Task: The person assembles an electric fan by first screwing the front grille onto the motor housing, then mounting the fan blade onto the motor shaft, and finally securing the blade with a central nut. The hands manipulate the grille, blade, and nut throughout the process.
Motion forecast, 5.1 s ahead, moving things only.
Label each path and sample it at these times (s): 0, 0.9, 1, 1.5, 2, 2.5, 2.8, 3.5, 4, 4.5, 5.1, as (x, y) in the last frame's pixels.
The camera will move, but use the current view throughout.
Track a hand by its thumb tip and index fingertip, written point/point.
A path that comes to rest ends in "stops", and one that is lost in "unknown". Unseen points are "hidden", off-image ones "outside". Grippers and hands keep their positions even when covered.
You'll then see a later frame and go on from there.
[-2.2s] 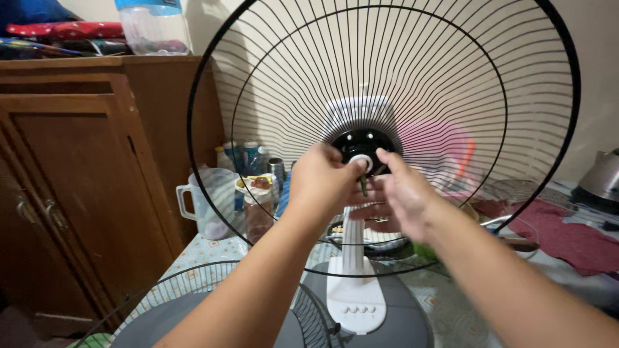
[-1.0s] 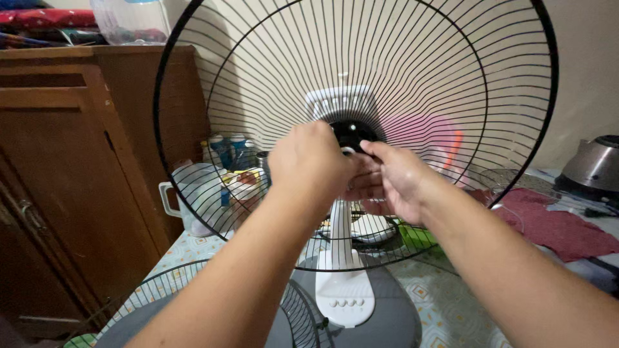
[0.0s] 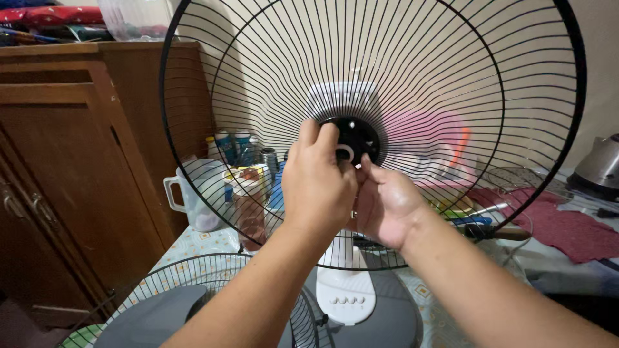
black wire rear fan grille with glossy hub plate: (344, 146) (342, 147) (343, 146) (347, 145) (350, 143) (345, 144) (346, 143) (366, 142) stops
gray three-blade fan propeller: (174, 327) (174, 327) (174, 327) (174, 327) (174, 327) (174, 327) (174, 327) (198, 344) (184, 336) (171, 320) outside
left hand: (344, 162)/(336, 141) (359, 162)/(345, 180) (354, 159)/(335, 182) (354, 153)/(329, 162) (354, 156)/(321, 148) (349, 155)/(319, 146) (322, 146)/(309, 154) outside/(203, 328) outside/(201, 312) (200, 336)/(183, 289) outside/(101, 323)
right hand: (369, 158)/(340, 165) (337, 136)/(376, 186) (339, 133)/(371, 184) (354, 129)/(361, 178) (365, 135)/(355, 170) (363, 138)/(340, 173) (365, 161)/(340, 191) outside outside (286, 291)/(289, 291) (257, 289)/(248, 279)

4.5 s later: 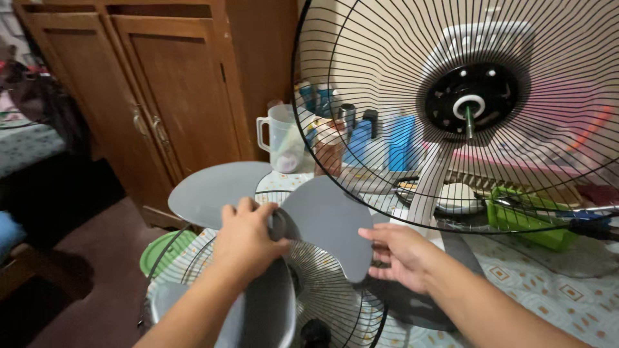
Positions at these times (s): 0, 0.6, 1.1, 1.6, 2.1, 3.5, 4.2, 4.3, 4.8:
gray three-blade fan propeller: (271, 225) (253, 242) outside outside (590, 130) (558, 121) (543, 131) (542, 132) (547, 128)
left hand: (286, 249)/(274, 208) (276, 254)/(229, 208) (513, 197)/(475, 117) (480, 186)/(413, 177) (500, 155)/(493, 153) (501, 150)/(493, 136) (494, 156)/(490, 136) (497, 156)/(491, 136) (497, 154)/(490, 141)
right hand: (362, 233)/(362, 235) (359, 212)/(345, 205) outside outside outside (584, 175)/(544, 153) (550, 176)/(529, 157) (550, 174)/(527, 158) (553, 168)/(523, 151)

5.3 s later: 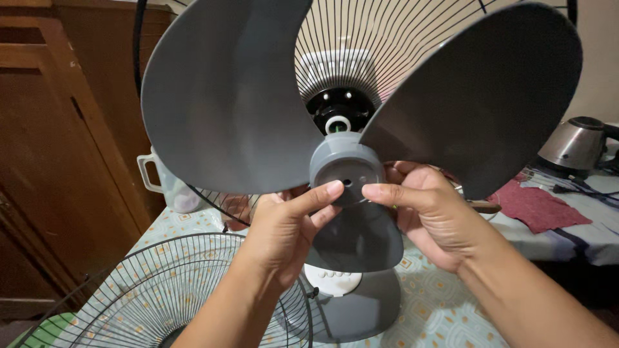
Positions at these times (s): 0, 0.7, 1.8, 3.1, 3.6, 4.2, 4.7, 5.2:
gray three-blade fan propeller: (346, 173) (337, 166) (338, 155) (346, 149) (349, 147) (350, 156) stops
left hand: (335, 187)/(326, 159) (324, 177)/(322, 161) (184, 139)/(194, 133) (182, 137)/(202, 141) (181, 137)/(199, 137) (182, 144)/(201, 142) stops
right hand: (372, 188)/(357, 179) (360, 178)/(354, 161) (354, 167)/(352, 150) (338, 150)/(284, 211) (369, 142)/(307, 160) (330, 192)/(396, 144) (340, 130)/(341, 174) (333, 185)/(320, 201)

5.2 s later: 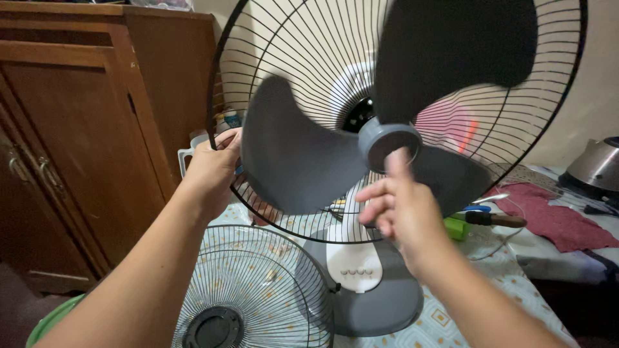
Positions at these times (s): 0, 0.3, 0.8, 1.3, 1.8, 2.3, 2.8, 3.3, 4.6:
right hand: (375, 174)/(358, 191) (379, 187)/(380, 125) (369, 160)/(418, 150) (398, 157)/(389, 116) (374, 198)/(364, 180) (421, 194)/(410, 169) (407, 167)/(396, 123) (378, 178)/(357, 136) (371, 173)/(370, 61)

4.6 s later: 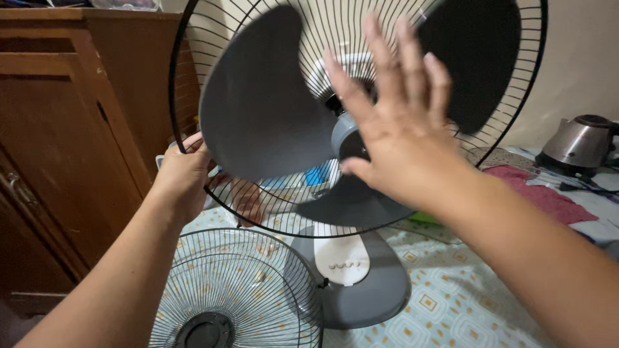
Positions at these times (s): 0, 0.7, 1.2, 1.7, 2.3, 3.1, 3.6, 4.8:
left hand: (216, 132)/(231, 134) (219, 132)/(233, 136) (216, 131)/(233, 133) (218, 133)/(232, 136) (213, 115)/(217, 111) (212, 88)/(214, 99) (227, 160)/(239, 155) (254, 191)/(261, 185)
right hand: (342, 169)/(327, 58) (360, 132)/(344, 161) (358, 151)/(372, 122) (337, 172)/(384, 80) (368, 154)/(357, 188) (357, 175)/(358, 85) (364, 169)/(339, 112) (358, 173)/(357, 111)

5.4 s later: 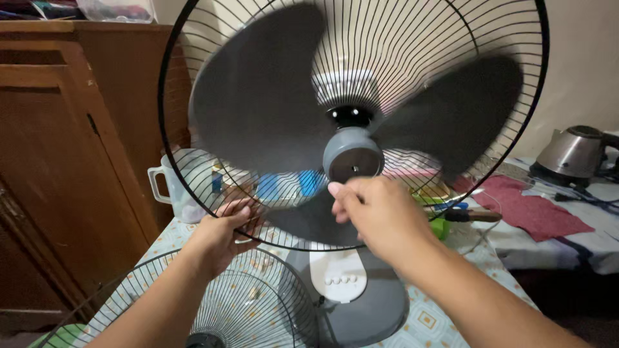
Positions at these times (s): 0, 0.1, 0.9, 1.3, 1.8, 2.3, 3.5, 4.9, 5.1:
left hand: (246, 212)/(248, 210) (247, 214)/(249, 211) (249, 216)/(256, 209) (249, 214)/(248, 212) (251, 210)/(254, 206) (253, 217)/(261, 196) (252, 219)/(260, 194) (285, 227)/(283, 209) (280, 232)/(280, 210)
right hand: (332, 191)/(342, 213) (338, 190)/(348, 167) (366, 125)/(328, 175) (380, 172)/(340, 192) (348, 189)/(349, 128) (339, 144)/(388, 168) (327, 168)/(382, 133) (349, 196)/(321, 146) (353, 185)/(321, 142)

